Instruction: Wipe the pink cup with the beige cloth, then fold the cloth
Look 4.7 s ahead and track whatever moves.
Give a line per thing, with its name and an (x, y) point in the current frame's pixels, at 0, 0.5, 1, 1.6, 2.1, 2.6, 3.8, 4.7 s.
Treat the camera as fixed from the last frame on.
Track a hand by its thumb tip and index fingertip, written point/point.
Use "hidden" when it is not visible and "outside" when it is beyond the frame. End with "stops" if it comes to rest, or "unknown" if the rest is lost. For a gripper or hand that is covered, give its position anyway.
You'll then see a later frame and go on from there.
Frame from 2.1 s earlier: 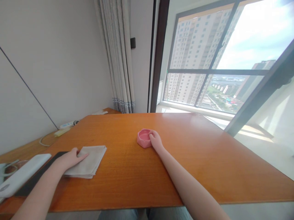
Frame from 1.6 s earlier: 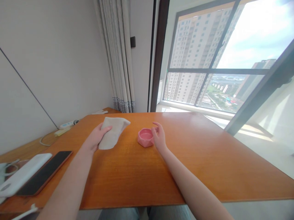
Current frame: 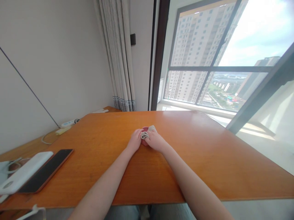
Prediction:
pink faceted cup: (144, 134) (144, 127) (139, 128) (135, 129) (139, 128) (137, 126) (139, 126) (143, 127)
beige cloth: (148, 132) (149, 130) (145, 132) (141, 135) (144, 133) (143, 134) (144, 134) (147, 134)
left hand: (142, 133)/(145, 131) (144, 131)/(143, 127) (139, 129)/(137, 127) (136, 128)/(134, 130) (138, 129)/(135, 127) (139, 129)/(132, 121) (139, 128)/(136, 123) (141, 129)/(135, 122)
right hand: (146, 139)/(144, 138) (145, 137)/(144, 135) (143, 139)/(141, 139) (139, 143)/(138, 141) (141, 142)/(139, 137) (143, 139)/(140, 140) (142, 138)/(140, 138) (145, 138)/(142, 137)

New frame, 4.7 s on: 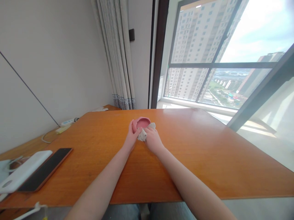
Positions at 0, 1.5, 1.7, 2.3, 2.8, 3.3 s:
beige cloth: (146, 132) (139, 135) (141, 132) stops

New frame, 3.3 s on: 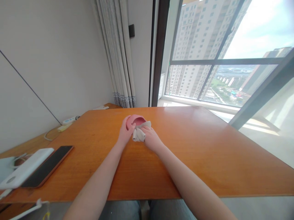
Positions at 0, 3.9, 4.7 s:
pink faceted cup: (136, 122) (143, 132) (139, 132)
beige cloth: (141, 131) (152, 126) hidden
left hand: (135, 124)/(131, 117) (136, 123)/(145, 123) (136, 124)/(138, 122)
right hand: (140, 136)/(138, 135) (149, 126)/(146, 125) unknown

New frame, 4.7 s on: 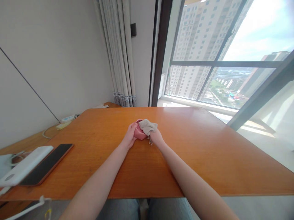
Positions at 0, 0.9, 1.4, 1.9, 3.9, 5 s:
pink faceted cup: (140, 131) (139, 131) (143, 129) (142, 127) (146, 132) (146, 130)
beige cloth: hidden (146, 125) (155, 124) (155, 127) (156, 125) (158, 125)
left hand: (137, 123)/(139, 122) (137, 123)/(139, 120) (137, 124)/(141, 121) (144, 128)/(135, 120) (143, 127)/(142, 126) (142, 126)/(144, 125)

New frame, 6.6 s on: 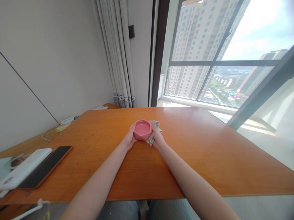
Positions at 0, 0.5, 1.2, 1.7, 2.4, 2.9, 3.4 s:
pink faceted cup: (142, 130) (142, 129) (146, 128) (144, 127) (138, 128) (145, 131) (134, 125)
beige cloth: (154, 131) (153, 131) (156, 131) (154, 131) (151, 132) (156, 129) (143, 140)
right hand: (150, 126)/(148, 125) (150, 126)/(147, 125) (152, 125)/(149, 124) (152, 124)/(149, 124) (150, 127)/(146, 126) (152, 125)/(149, 124) (149, 129)/(149, 132)

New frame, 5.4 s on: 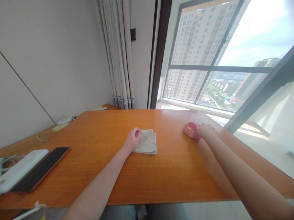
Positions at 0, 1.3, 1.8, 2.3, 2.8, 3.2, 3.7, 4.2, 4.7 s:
beige cloth: (146, 142) (143, 132) (143, 132) (143, 133) (144, 133) (143, 134) (146, 136) (138, 136) (140, 138)
left hand: (141, 134)/(141, 134) (126, 136)/(127, 134) (127, 137)/(128, 137) (127, 134)/(122, 134) (128, 132)/(126, 133) (126, 131)/(118, 124) (133, 130)/(133, 127) (119, 128)/(121, 124) (148, 142)/(151, 134)
right hand: (195, 125)/(196, 126) (163, 140)/(159, 137) (162, 141)/(161, 142) (159, 139)/(161, 141) (145, 143)/(146, 135) (146, 142)/(146, 139) (147, 142)/(149, 135) (148, 140)/(151, 132) (146, 145)/(148, 134)

